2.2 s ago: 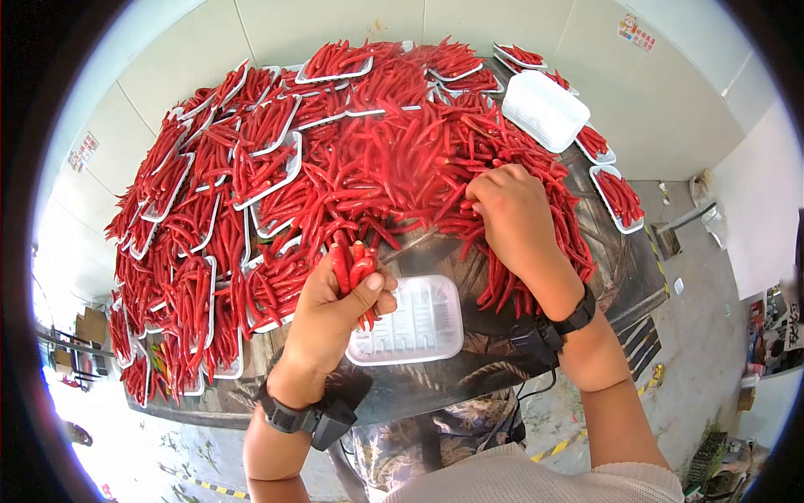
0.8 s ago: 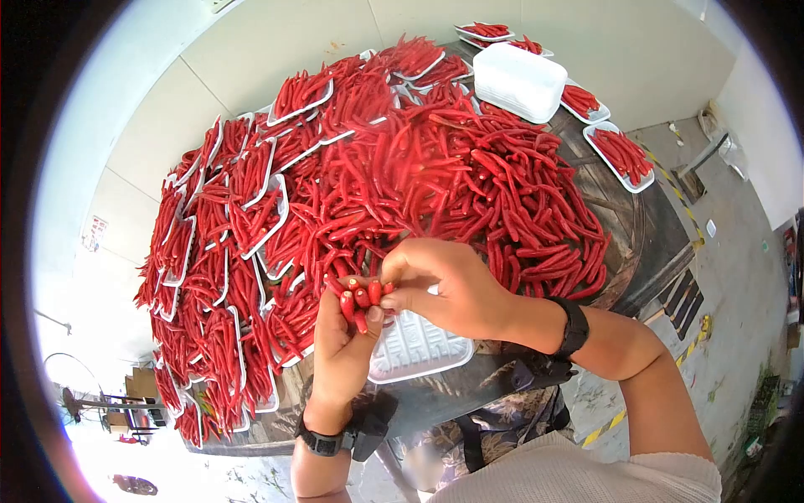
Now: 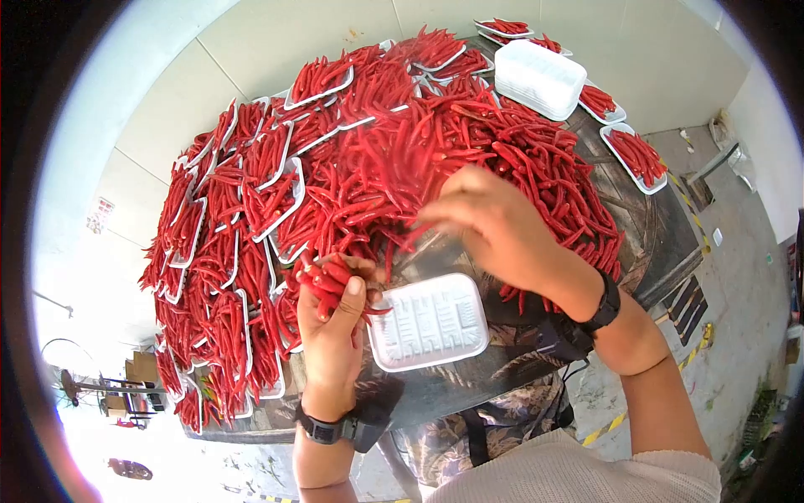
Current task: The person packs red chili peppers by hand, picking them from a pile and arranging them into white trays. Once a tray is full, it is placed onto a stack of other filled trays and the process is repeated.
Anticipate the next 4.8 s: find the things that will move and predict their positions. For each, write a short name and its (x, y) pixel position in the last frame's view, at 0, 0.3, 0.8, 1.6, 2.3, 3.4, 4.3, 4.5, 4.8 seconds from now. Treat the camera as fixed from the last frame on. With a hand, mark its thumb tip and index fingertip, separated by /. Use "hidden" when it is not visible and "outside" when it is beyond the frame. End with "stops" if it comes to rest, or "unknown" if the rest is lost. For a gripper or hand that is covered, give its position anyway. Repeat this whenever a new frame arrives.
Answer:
bunch of red chili peppers: (333, 284) (375, 295) (353, 286) (365, 289) (373, 295) (361, 286) (358, 285) (349, 283) (355, 287)
left hand: (360, 281)/(356, 258) (413, 300)/(395, 277) (385, 284)/(377, 275) (394, 291)/(386, 270) (410, 299)/(394, 282) (382, 285)/(379, 266) (387, 281)/(376, 260) (375, 281)/(369, 257) (375, 288)/(371, 262)
right hand: (441, 224)/(431, 209) (420, 281)/(418, 262) (455, 219)/(449, 208) (461, 232)/(461, 226) (415, 275)/(411, 260) (456, 256)/(442, 250) (401, 293)/(400, 278) (414, 274)/(409, 262) (482, 266)/(478, 250)

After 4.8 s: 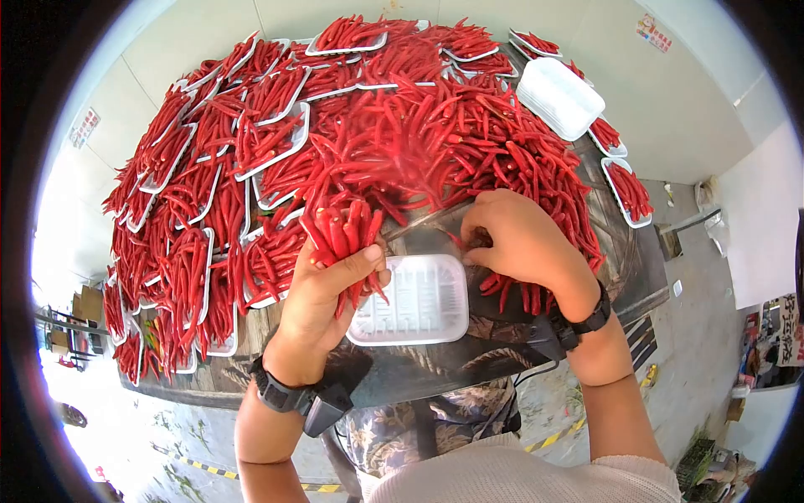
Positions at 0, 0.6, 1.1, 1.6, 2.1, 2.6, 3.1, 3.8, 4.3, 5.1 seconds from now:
bunch of red chili peppers: (347, 245) (367, 259) (354, 250) (358, 249) (349, 247) (404, 298) stops
left hand: (370, 250)/(370, 223) (386, 255)/(392, 236) (381, 254)/(382, 239) (382, 255)/(382, 230) (382, 257)/(376, 234) (396, 310)/(426, 270) (404, 316)/(419, 258) (395, 345)/(421, 244) (405, 355)/(425, 243) (412, 344)/(418, 219)
right hand: (473, 255)/(473, 237) (423, 284)/(405, 270) (478, 233)/(483, 219) (445, 231)/(449, 216) (435, 259)/(428, 246) (452, 226)/(446, 216) (445, 243)/(442, 236) (465, 239)/(461, 233) (473, 220)/(474, 213) (439, 261)/(443, 248)

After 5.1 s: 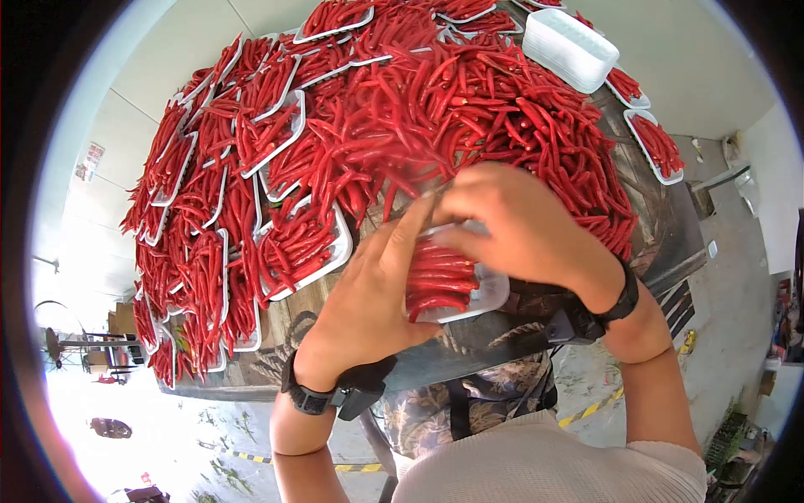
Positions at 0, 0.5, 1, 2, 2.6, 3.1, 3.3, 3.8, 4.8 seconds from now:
white plastic tray: (447, 273) (447, 273) (447, 273) (447, 273) (447, 273) (447, 273) (447, 273) (447, 273) (417, 294)
bunch of red chili peppers: (436, 275) (436, 275) (436, 275) (436, 275) (436, 275) (436, 275) (436, 275) (436, 275) (409, 288)
left hand: (432, 325)/(421, 191) (419, 330)/(424, 208) (422, 305)/(409, 202) (372, 228)/(367, 202) (358, 218)/(351, 203) (379, 231)/(374, 214) (380, 231)/(375, 214) (365, 219)/(359, 202) (337, 203)/(330, 190)
right hand: (452, 234)/(456, 219) (528, 218)/(511, 213) (524, 224)/(501, 216) (525, 246)/(510, 235) (453, 273)/(443, 262) (532, 229)/(519, 220) (532, 217)/(519, 215) (469, 204)/(466, 185) (453, 316)/(397, 243)

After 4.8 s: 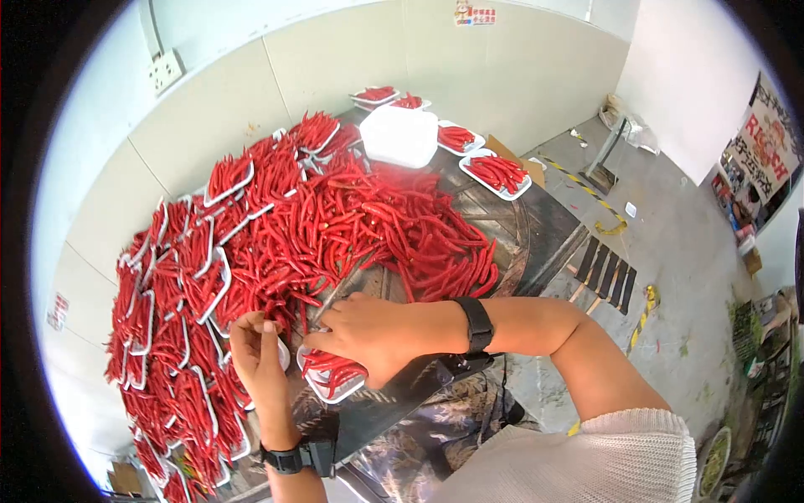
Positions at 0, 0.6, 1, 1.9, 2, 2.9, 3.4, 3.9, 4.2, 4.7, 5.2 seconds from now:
white plastic tray: (337, 367) (525, 218) (553, 219) (541, 217) stops
white plastic tray: hidden hidden hidden (389, 134) (391, 133) (381, 94) (303, 277) (335, 370) (339, 363) (348, 359) (349, 368)
bunch of red chili peppers: (334, 367) (520, 214) (547, 212) hidden hidden (540, 213) stops
left hand: (266, 323)/(259, 316) (260, 318)/(252, 311) (261, 318)/(252, 311) (265, 322)/(256, 313) (265, 323)/(256, 315) (269, 324)/(257, 317) (245, 325)/(234, 314) (337, 360)/(315, 333) (356, 386)/(330, 337) (364, 390)/(348, 340) (353, 365)/(336, 334)
right hand: (372, 376)/(311, 338) (526, 251)/(521, 194) (547, 240)/(556, 198) (410, 139)/(414, 134) (406, 137)/(411, 132) (407, 107)/(408, 102) (347, 292)/(349, 285) (405, 350)/(389, 337) (472, 314)/(450, 263) (396, 272)/(384, 250) (363, 266)/(364, 251)

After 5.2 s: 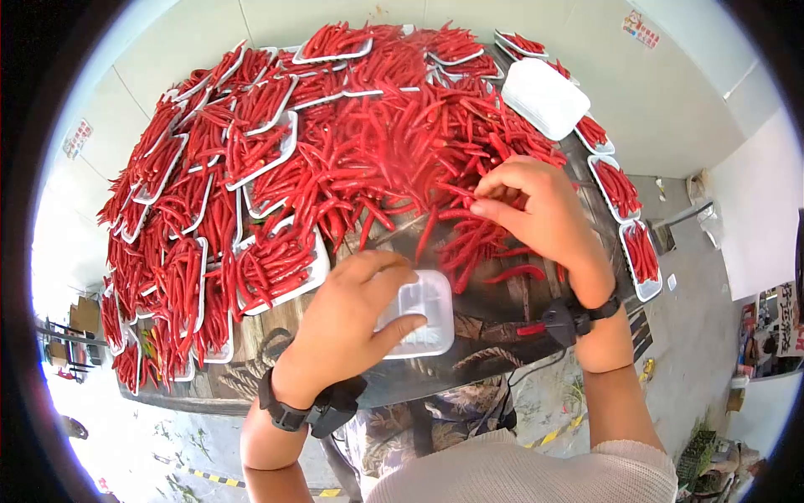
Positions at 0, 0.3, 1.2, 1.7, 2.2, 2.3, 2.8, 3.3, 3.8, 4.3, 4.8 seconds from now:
bunch of red chili peppers: (531, 329) (533, 330) (355, 245) (342, 246) (356, 245) (358, 246) (368, 264) (366, 257) (380, 260) (367, 256) (358, 249)
left hand: (413, 322)/(411, 278) (405, 300)/(400, 270) (376, 259)/(371, 257) (376, 254)/(367, 245) (370, 252)/(374, 258) (368, 248)/(377, 257) (367, 247)/(386, 246) (367, 253)/(381, 246) (388, 263)/(392, 252) (378, 262)/(382, 246) (373, 249)/(374, 235)
right hand: (481, 216)/(489, 200) (550, 327)/(547, 300) (437, 217)/(429, 209) (425, 248)/(416, 238) (463, 239)/(456, 227) (462, 238)/(456, 227) (409, 307)/(389, 296) (448, 231)/(436, 220) (411, 258)/(401, 228) (454, 245)/(447, 238) (445, 236)/(441, 221)

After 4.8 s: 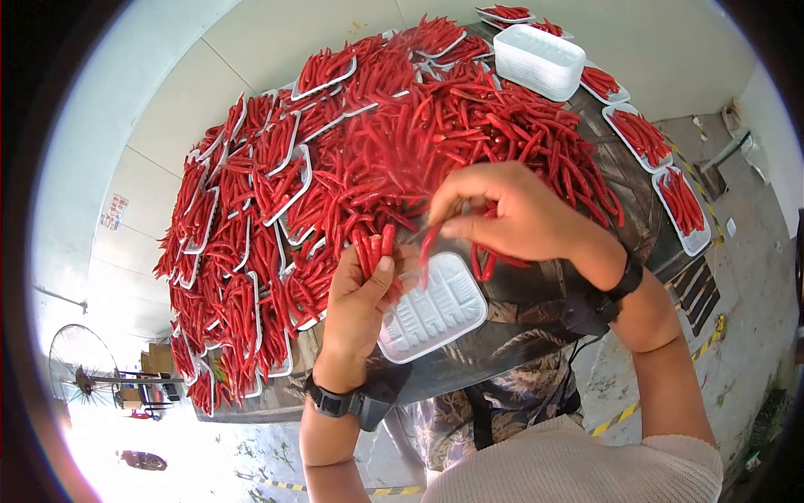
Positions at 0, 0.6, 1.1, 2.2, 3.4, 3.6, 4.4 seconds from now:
bunch of red chili peppers: (376, 257) (384, 261) (394, 265) (373, 264) (391, 267) (389, 265) (373, 267)
left hand: (390, 254)/(392, 241) (402, 269)/(403, 248) (409, 270)/(407, 245) (398, 267)/(395, 254) (416, 275)/(414, 251) (414, 272)/(411, 251) (400, 266)/(395, 251)
right hand: (447, 229)/(439, 215) (469, 252)/(474, 232) (425, 261)/(411, 234) (412, 277)/(409, 261) (426, 263)/(415, 241) (473, 242)/(461, 227) (468, 270)/(461, 248)

